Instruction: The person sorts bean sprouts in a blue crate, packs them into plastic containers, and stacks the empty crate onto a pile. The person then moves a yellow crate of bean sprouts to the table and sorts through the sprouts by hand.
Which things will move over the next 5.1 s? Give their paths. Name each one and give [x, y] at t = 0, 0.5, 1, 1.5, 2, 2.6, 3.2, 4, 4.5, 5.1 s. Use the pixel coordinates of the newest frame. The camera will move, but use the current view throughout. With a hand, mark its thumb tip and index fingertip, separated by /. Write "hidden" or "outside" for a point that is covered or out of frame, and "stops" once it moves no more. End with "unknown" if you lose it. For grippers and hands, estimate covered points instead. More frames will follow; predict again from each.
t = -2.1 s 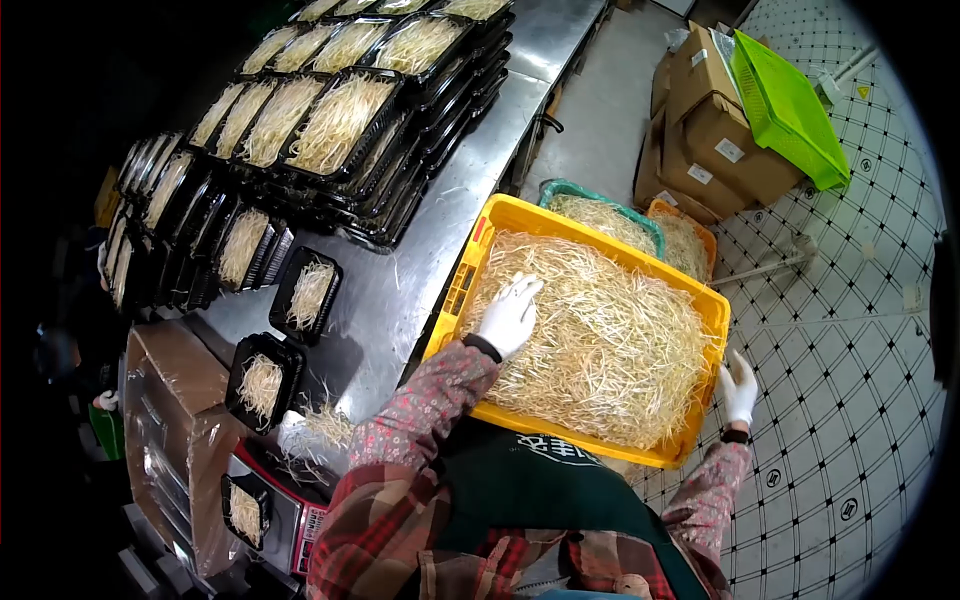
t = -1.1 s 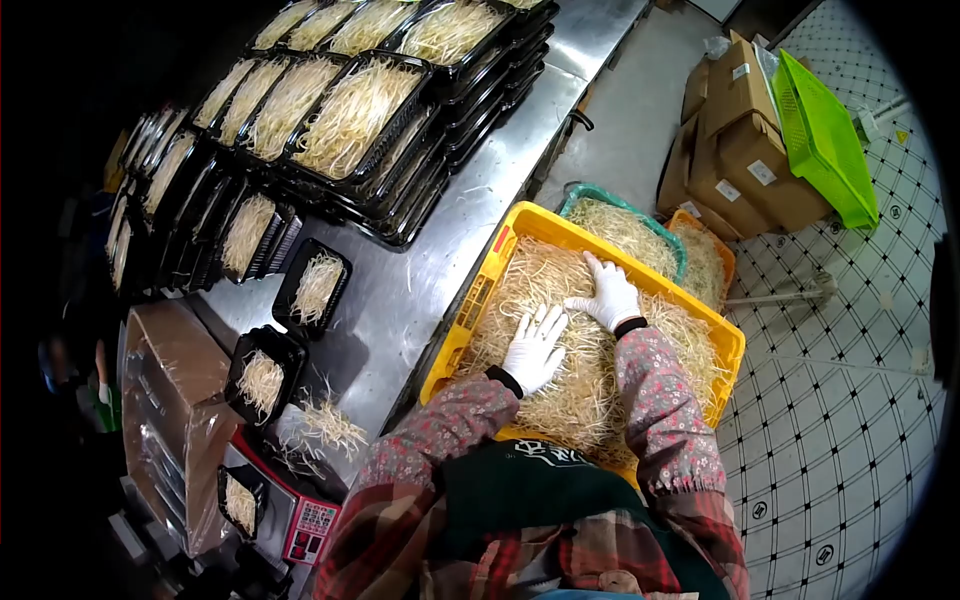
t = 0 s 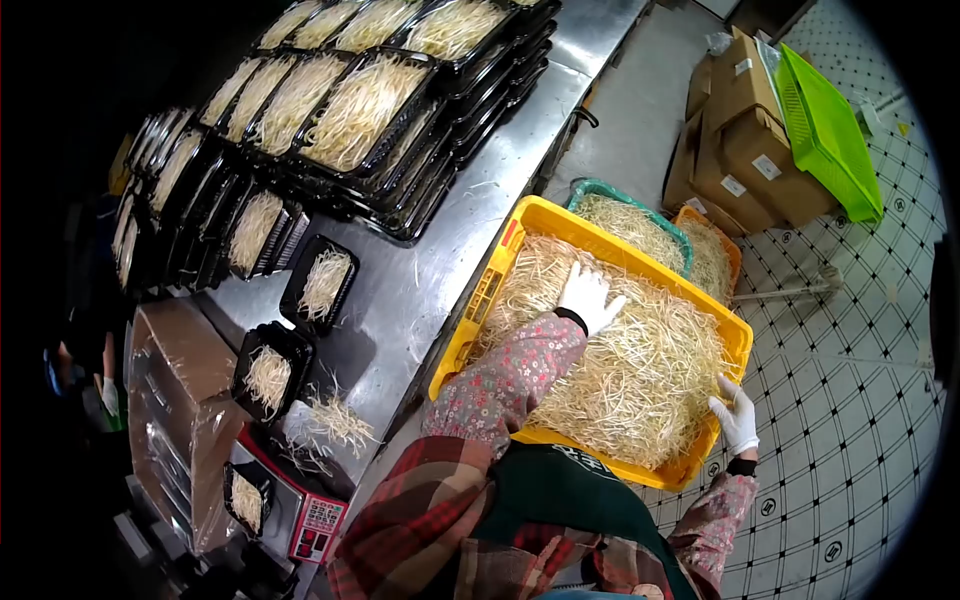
handful of bean sprouts: hidden hidden [583, 276] [786, 433] hidden hidden hidden hidden hidden hidden
left hand: [621, 300]/[601, 279] [633, 321]/[624, 299] [626, 318]/[620, 296] [619, 306]/[617, 274] [587, 270]/[575, 261] [575, 315]/[574, 298] [567, 303]/[568, 282] [580, 333]/[566, 288] [622, 322]/[607, 286] [606, 369]/[594, 358]
right hand: [710, 402]/[720, 378] [508, 294]/[523, 245] [601, 259]/[596, 257] [815, 445]/[810, 438] [653, 313]/[659, 294] [605, 310]/[620, 271] [632, 287]/[631, 280] [727, 375]/[734, 360] [503, 328]/[516, 272] [510, 342]/[501, 318]

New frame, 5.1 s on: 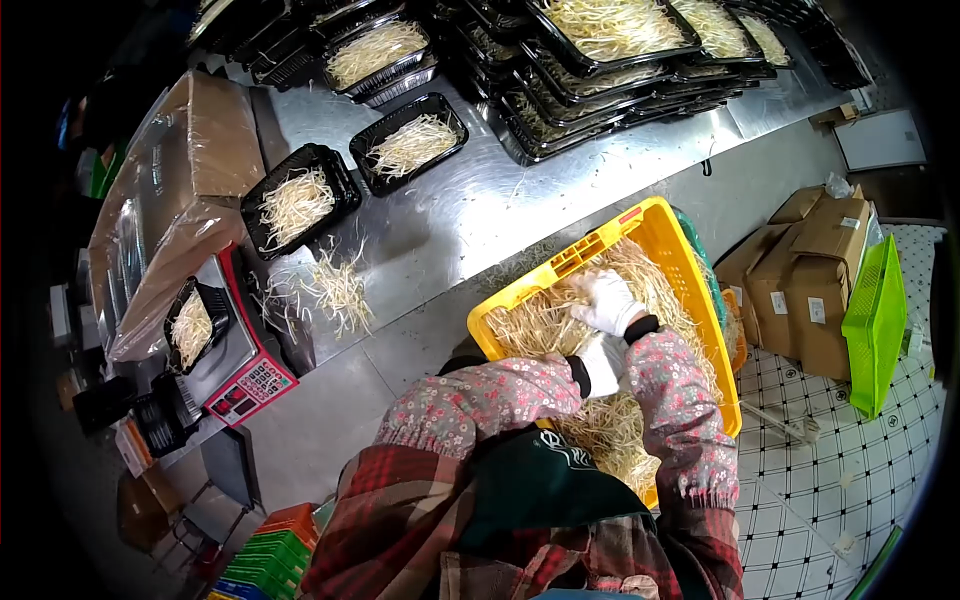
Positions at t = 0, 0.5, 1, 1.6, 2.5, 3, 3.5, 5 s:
handful of bean sprouts: [570, 304] [585, 305] [754, 383] hidden hidden hidden hidden hidden
handful of bean sprouts: hidden hidden hidden hidden hidden hidden [520, 336] [702, 453]
left hand: [632, 386]/[623, 371] [622, 380]/[628, 354] [633, 376]/[650, 337] [591, 351]/[595, 315] [580, 313]/[537, 308] [612, 418]/[609, 362] [615, 427]/[618, 387] [601, 426]/[618, 383]
right hand: [569, 312]/[572, 284] [603, 295]/[621, 289] [777, 405]/[776, 396] [637, 522]/[652, 534] [600, 305]/[625, 289] [601, 300]/[618, 260] [519, 350]/[514, 341] [752, 454]/[763, 440]

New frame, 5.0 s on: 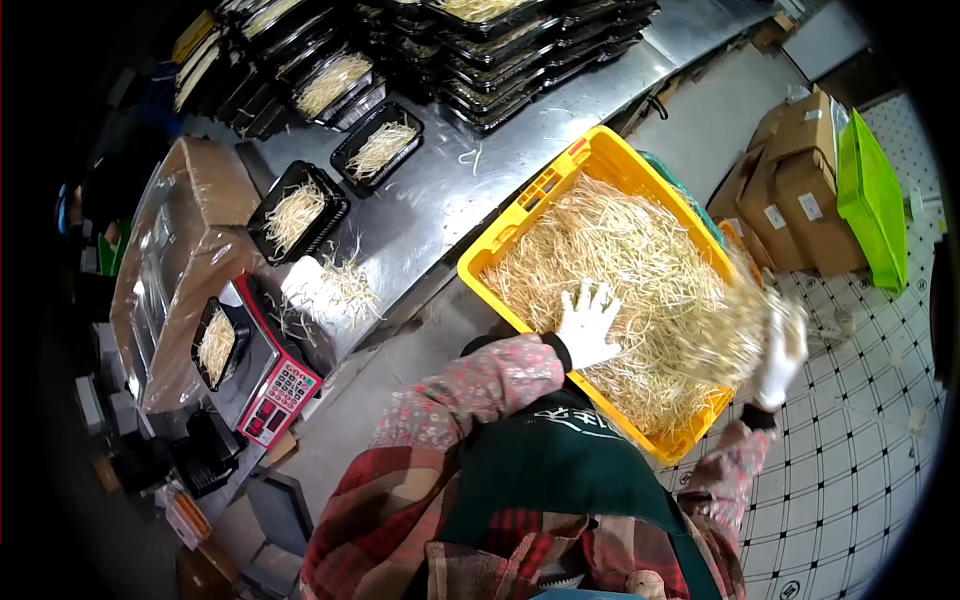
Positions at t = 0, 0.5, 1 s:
left hand: [616, 348]/[619, 301] [512, 259]/[521, 251] [442, 272]/[451, 256]
right hand: [773, 318]/[780, 302] [695, 470]/[703, 467] [521, 312]/[504, 293]

